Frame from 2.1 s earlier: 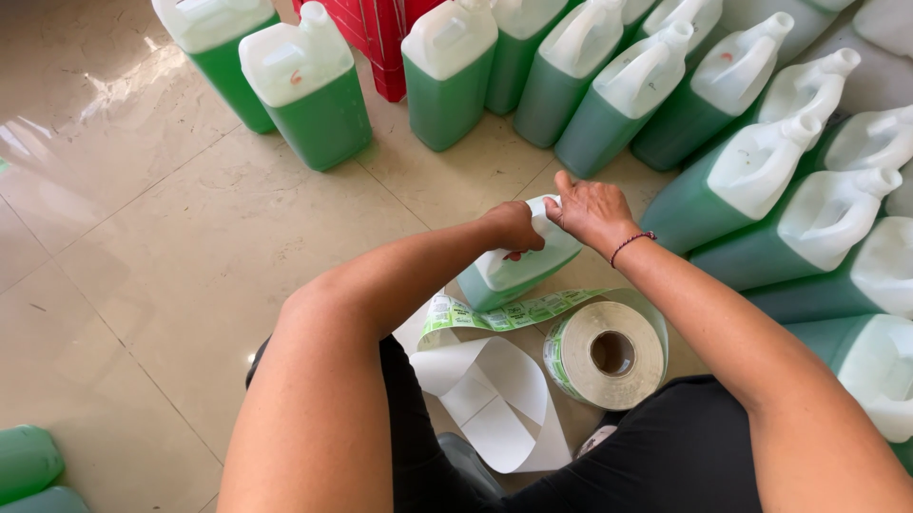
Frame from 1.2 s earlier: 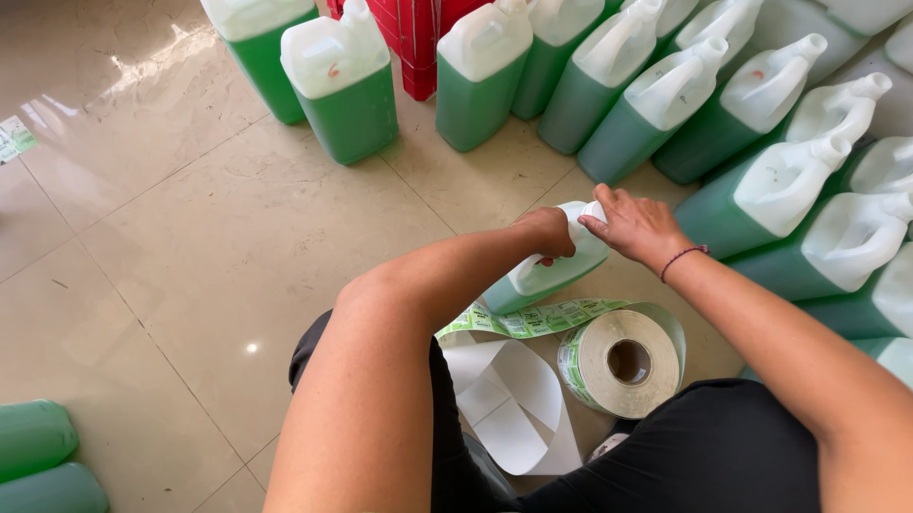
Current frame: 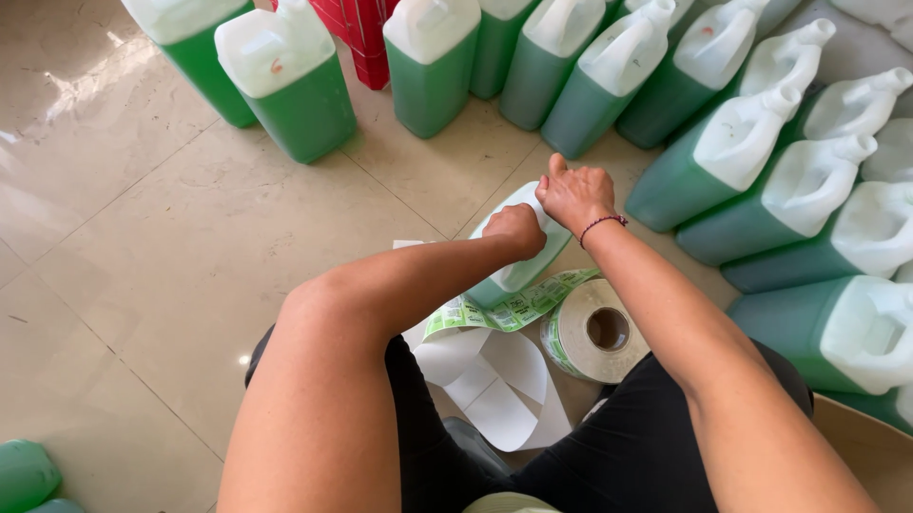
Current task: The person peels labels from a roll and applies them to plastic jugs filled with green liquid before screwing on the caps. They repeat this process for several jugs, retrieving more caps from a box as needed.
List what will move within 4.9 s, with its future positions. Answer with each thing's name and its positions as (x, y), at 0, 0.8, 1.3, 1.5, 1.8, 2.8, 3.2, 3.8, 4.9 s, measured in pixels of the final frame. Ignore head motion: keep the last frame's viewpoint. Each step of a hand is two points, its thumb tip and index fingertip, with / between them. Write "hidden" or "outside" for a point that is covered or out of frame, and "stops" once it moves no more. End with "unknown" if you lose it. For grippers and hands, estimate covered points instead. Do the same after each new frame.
plastic jug of green liquid: (516, 254) (517, 254) (519, 255) (517, 258) (515, 245) (268, 201) (95, 314) outside outside
white screw cap: hidden (553, 195) (547, 192) (545, 191) (542, 189) (149, 164) outside outside outside
left hand: (533, 237)/(523, 228) (529, 243)/(524, 238) (536, 240)/(528, 227) (532, 244)/(526, 231) (522, 227)/(524, 224) (226, 168)/(240, 190) (29, 288)/(40, 303) outside outside
right hand: (546, 179)/(565, 173) (545, 190)/(568, 177) (548, 178)/(567, 176) (548, 178)/(566, 178) (545, 159)/(564, 166) (529, 153)/(539, 136) (475, 178)/(484, 161) (448, 216)/(456, 197) (414, 267)/(412, 249)

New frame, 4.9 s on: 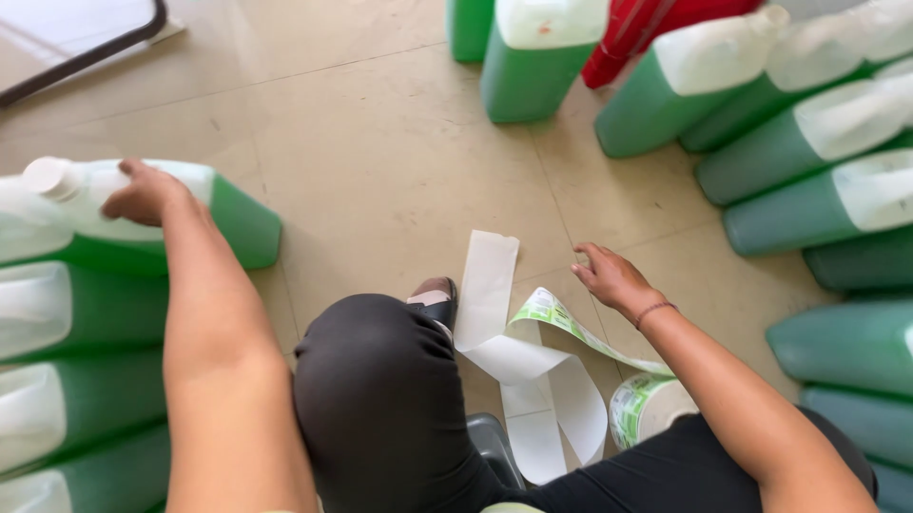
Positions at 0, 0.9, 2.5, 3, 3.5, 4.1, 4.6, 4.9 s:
plastic jug of green liquid: (164, 214) (191, 229) stops
white screw cap: (47, 177) hidden (20, 264) (20, 264) hidden hidden hidden hidden
strip of green labels on white backing: (542, 313) (554, 304) (833, 177) (784, 165) (898, 197) (725, 209) (744, 275) (735, 297)
green printed label: hidden hidden hidden hidden hidden (822, 208) outside (902, 324)
left hand: (126, 162)/(117, 183) (547, 305)/(547, 298) (898, 34)/outside (789, 25)/(781, 52) outside (846, 178)/(865, 154) (899, 250)/outside (872, 269)/outside
right hand: (575, 268)/(579, 250) (582, 320)/(595, 291) unknown

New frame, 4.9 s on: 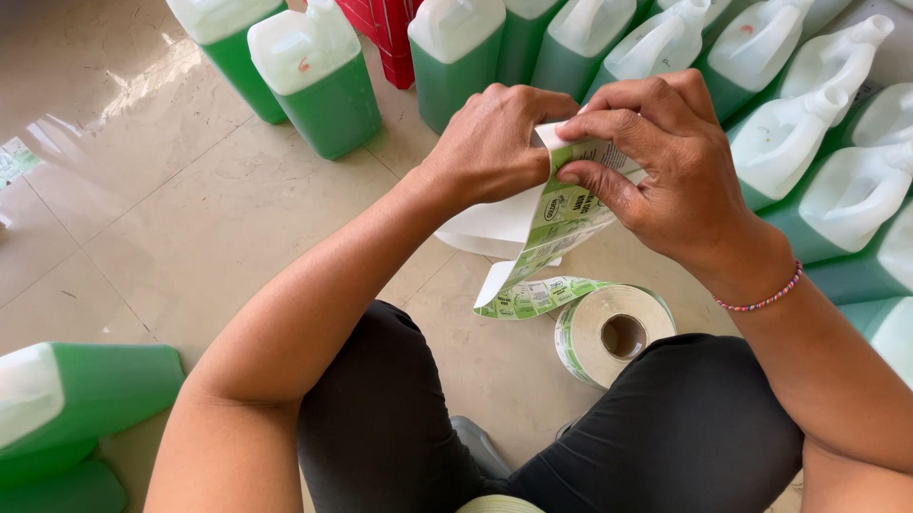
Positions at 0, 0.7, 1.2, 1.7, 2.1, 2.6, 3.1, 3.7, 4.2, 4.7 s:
strip of green labels on white backing: (549, 217) (538, 240) (538, 241) (538, 243) (503, 220) (513, 307) stops
green printed label: (578, 192) (572, 221) (577, 223) (577, 223) (573, 171) (655, 144) (611, 149) (615, 168) (606, 178) (516, 226)
plastic jug of green liquid: (455, 57) (455, 57) (455, 57) (455, 57) (455, 57) (455, 57) (480, 20) (475, 16) (474, 75) (429, 146)
left hand: (549, 159)/(573, 119) (539, 179)/(566, 171) (549, 174)/(564, 182) (544, 174)/(563, 174) (483, 161)/(506, 138) (483, 349)/(519, 341) (462, 60)/(453, 14) (445, 25)/outside (431, 76)/(431, 63) (396, 133)/(398, 99)
right hand: (561, 176)/(570, 135) (558, 181)/(572, 157) (567, 165)/(578, 159) (569, 169)/(569, 159) (658, 116)/(667, 112) (741, 82)/(749, 73) (652, 126)/(651, 113) (648, 160)/(646, 145) (626, 175)/(626, 153) (512, 228)/(503, 224)

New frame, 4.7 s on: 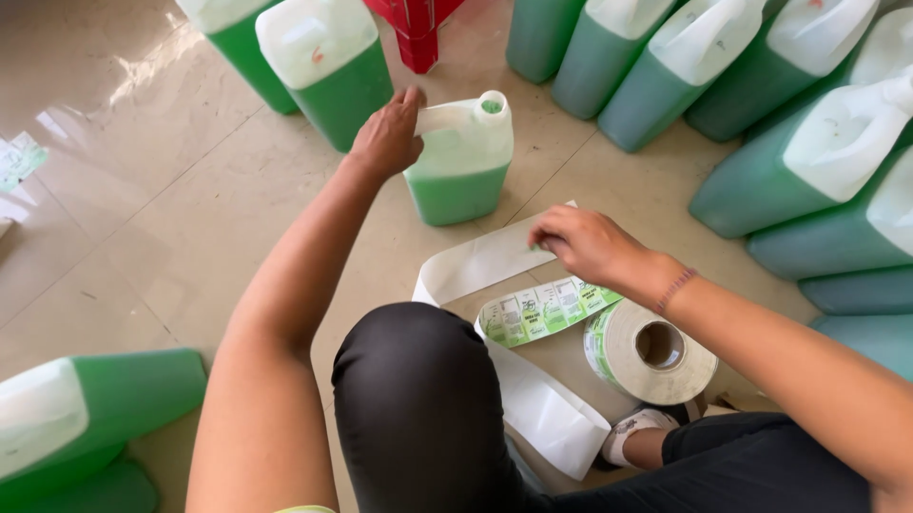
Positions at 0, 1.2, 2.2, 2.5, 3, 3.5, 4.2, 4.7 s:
green printed label: (549, 239) (464, 214) (459, 202) (460, 202) stops
left hand: (419, 138)/(421, 102) (439, 211)/(426, 209) (434, 197)/(404, 196) (433, 196)/(404, 195) (435, 195)/(405, 195) (444, 216)/(454, 199) (447, 215)/(462, 204) (452, 226)/(461, 211)
right hand: (545, 242)/(536, 238) (503, 199)/(495, 191) (497, 193)/(489, 183) stops

